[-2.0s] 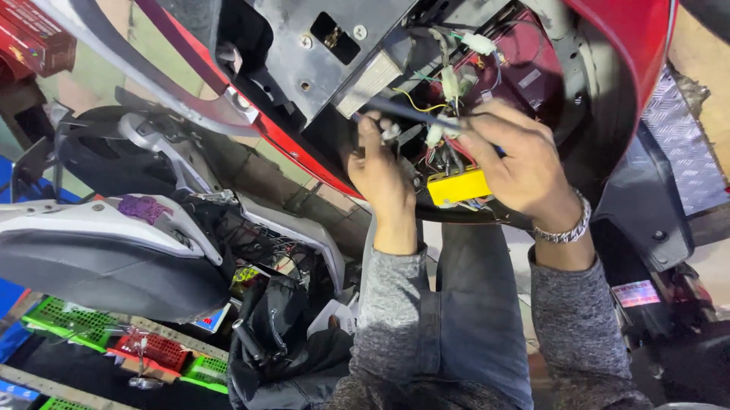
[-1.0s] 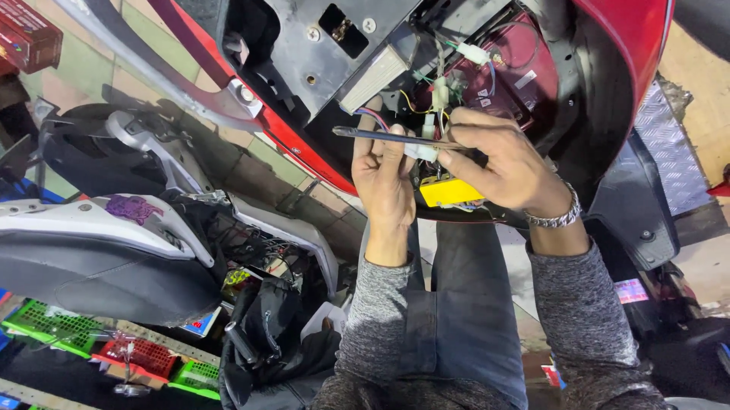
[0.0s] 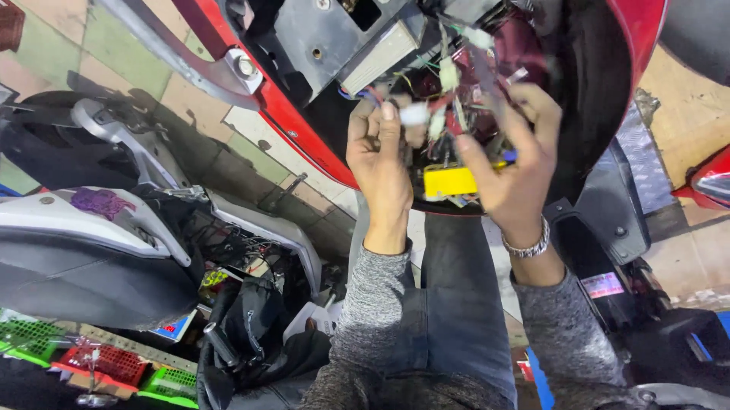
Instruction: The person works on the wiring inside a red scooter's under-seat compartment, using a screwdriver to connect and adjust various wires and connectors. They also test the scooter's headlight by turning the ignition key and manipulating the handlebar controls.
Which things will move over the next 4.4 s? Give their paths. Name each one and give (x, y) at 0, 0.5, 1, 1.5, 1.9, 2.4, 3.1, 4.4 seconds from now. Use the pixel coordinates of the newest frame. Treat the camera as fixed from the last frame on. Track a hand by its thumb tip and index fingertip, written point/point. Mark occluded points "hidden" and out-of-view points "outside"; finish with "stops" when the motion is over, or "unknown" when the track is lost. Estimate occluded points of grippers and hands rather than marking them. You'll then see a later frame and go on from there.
long screwdriver with blue handle: (493, 97) (530, 107) (546, 123) (549, 125) (549, 126) (542, 130) (527, 162) (402, 151)
yellow wire junction box: (452, 181) (473, 180) (484, 185) (485, 188) (486, 188) (469, 196) (422, 197) (417, 193)
white connector with red and blue wires: (413, 114) (420, 100) stops
small white wire connector: (437, 124) (437, 124) (444, 121) (426, 117) (424, 116) (416, 135) stops
left hand: (390, 110)/(383, 90) (435, 164)/(424, 164) (437, 144)/(418, 133) (414, 132)/(409, 130) (417, 124)/(412, 119) (442, 155)/(443, 145) (437, 213)/(412, 172) (419, 210)/(412, 173)
right hand: (461, 135)/(483, 96) (493, 153)/(497, 143) (508, 164)/(510, 153) (512, 163)/(512, 155) (513, 163)/(512, 156) (489, 177)/(496, 168) (491, 178)/(484, 170) (420, 175)/(428, 160)

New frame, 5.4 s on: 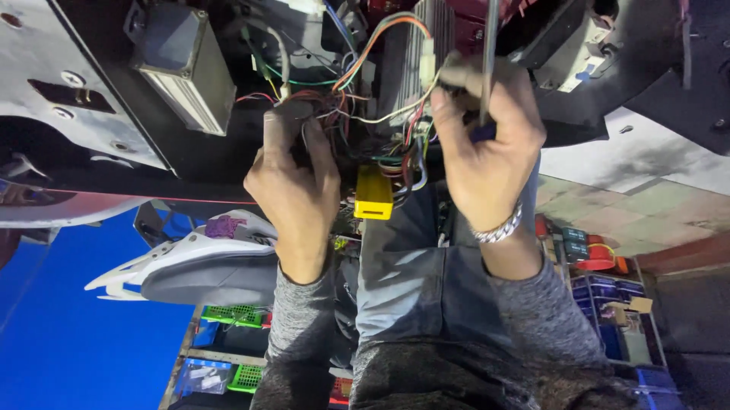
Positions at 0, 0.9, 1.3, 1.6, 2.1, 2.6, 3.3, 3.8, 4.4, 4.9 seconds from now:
long screwdriver with blue handle: (488, 63) (496, 88) (501, 100) (456, 113) (385, 135) (407, 106) (475, 76) (539, 49) (548, 90) (360, 127)
yellow wire junction box: (374, 191) (374, 191) (374, 191) (374, 191) (381, 201) (401, 203) (403, 164) (446, 100) (381, 105) (381, 105)
small white wire connector: (312, 161) (312, 161) (312, 161) (312, 161) (312, 161) (312, 161) (320, 133) (315, 135) (324, 128) (333, 152)
left hand: (309, 122)/(304, 113) (322, 124)/(317, 109) (332, 122)/(321, 124) (334, 124)/(322, 127) (334, 129)/(326, 118) (286, 180)/(270, 164) (330, 155)/(324, 131) (326, 154)/(327, 151) (328, 163)/(335, 125) (330, 154)/(344, 143)
right hand: (439, 89)/(447, 74) (445, 130)/(456, 114) (447, 126)/(461, 126) (439, 149)/(440, 153) (412, 186)/(393, 147) (413, 173)/(408, 154) (438, 131)/(435, 109) (507, 74)/(508, 66) (498, 110)/(502, 154) (348, 180)/(364, 189)

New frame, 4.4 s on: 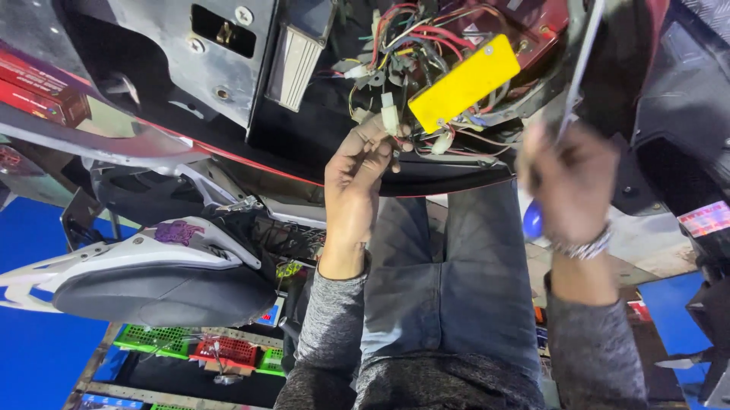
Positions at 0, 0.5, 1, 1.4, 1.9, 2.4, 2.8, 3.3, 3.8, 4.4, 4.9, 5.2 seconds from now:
long screwdriver with blue handle: (568, 114) (421, 119) (379, 141) (384, 142) (453, 168) (572, 297) (655, 326) outside outside outside outside outside
small white wire connector: (390, 115) (396, 136) (382, 166) (383, 178) (378, 182) hidden hidden hidden hidden hidden hidden hidden
left hand: (387, 146)/(395, 116) (397, 136)/(405, 131) (385, 173)/(381, 172) (385, 190)/(392, 179) (346, 150)/(369, 147) (490, 343)/(486, 308) (589, 347)/(555, 350) outside outside outside outside outside
right hand: (529, 125)/(523, 162) (400, 165)/(408, 176) (394, 170)/(397, 183) (390, 172)/(393, 187) (441, 193)/(436, 187) (533, 302)/(517, 296) outside/(729, 404) outside outside outside outside outside

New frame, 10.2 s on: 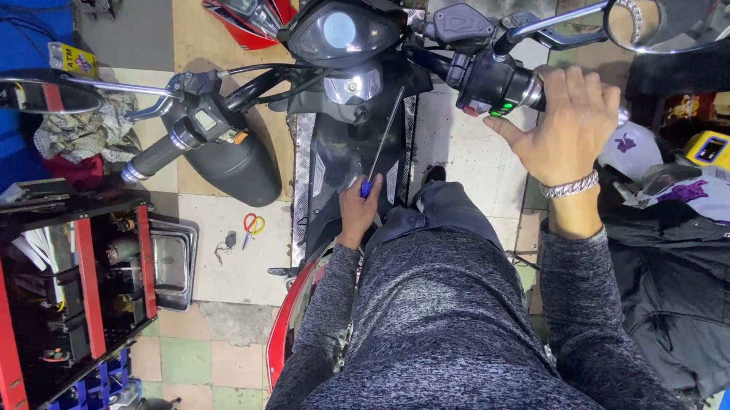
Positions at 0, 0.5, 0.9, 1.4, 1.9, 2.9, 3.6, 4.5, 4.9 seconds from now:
right hand: (478, 121)/(543, 80) (482, 120)/(538, 77) (480, 121)/(544, 81) (482, 112)/(544, 80) (483, 117)/(547, 85) (522, 106)/(548, 95) (486, 121)/(549, 93) (484, 126)/(549, 95) (485, 118)/(550, 96)

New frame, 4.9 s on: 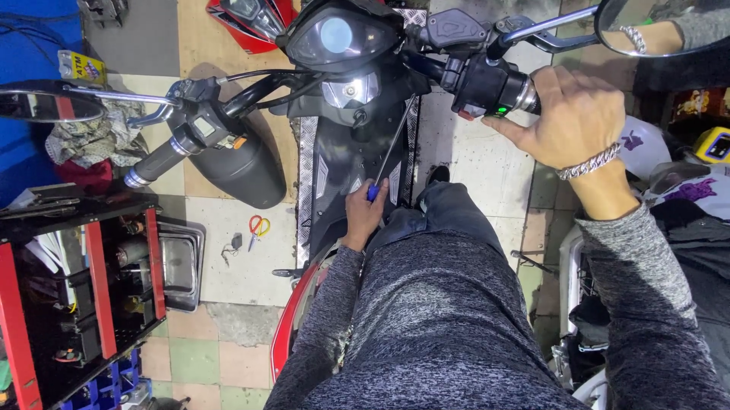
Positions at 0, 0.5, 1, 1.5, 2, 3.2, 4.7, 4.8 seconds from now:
long screwdriver with blue handle: (392, 148) (393, 148) (391, 149) (392, 148) (389, 149) (412, 197) (433, 249) (430, 262)
left hand: (387, 183)/(377, 202) (387, 183)/(376, 202) (387, 184)/(376, 201) (388, 183)/(378, 202) (385, 186)/(376, 204) (374, 121)/(349, 123) (447, 307)/(444, 307) (445, 315)/(444, 314)
right hand: (481, 120)/(546, 97) (478, 125)/(545, 94) (479, 125)/(547, 99) (479, 126)/(546, 98) (477, 123)/(540, 90) (427, 217)/(430, 204) (446, 260)/(458, 266) (447, 271)/(448, 278)

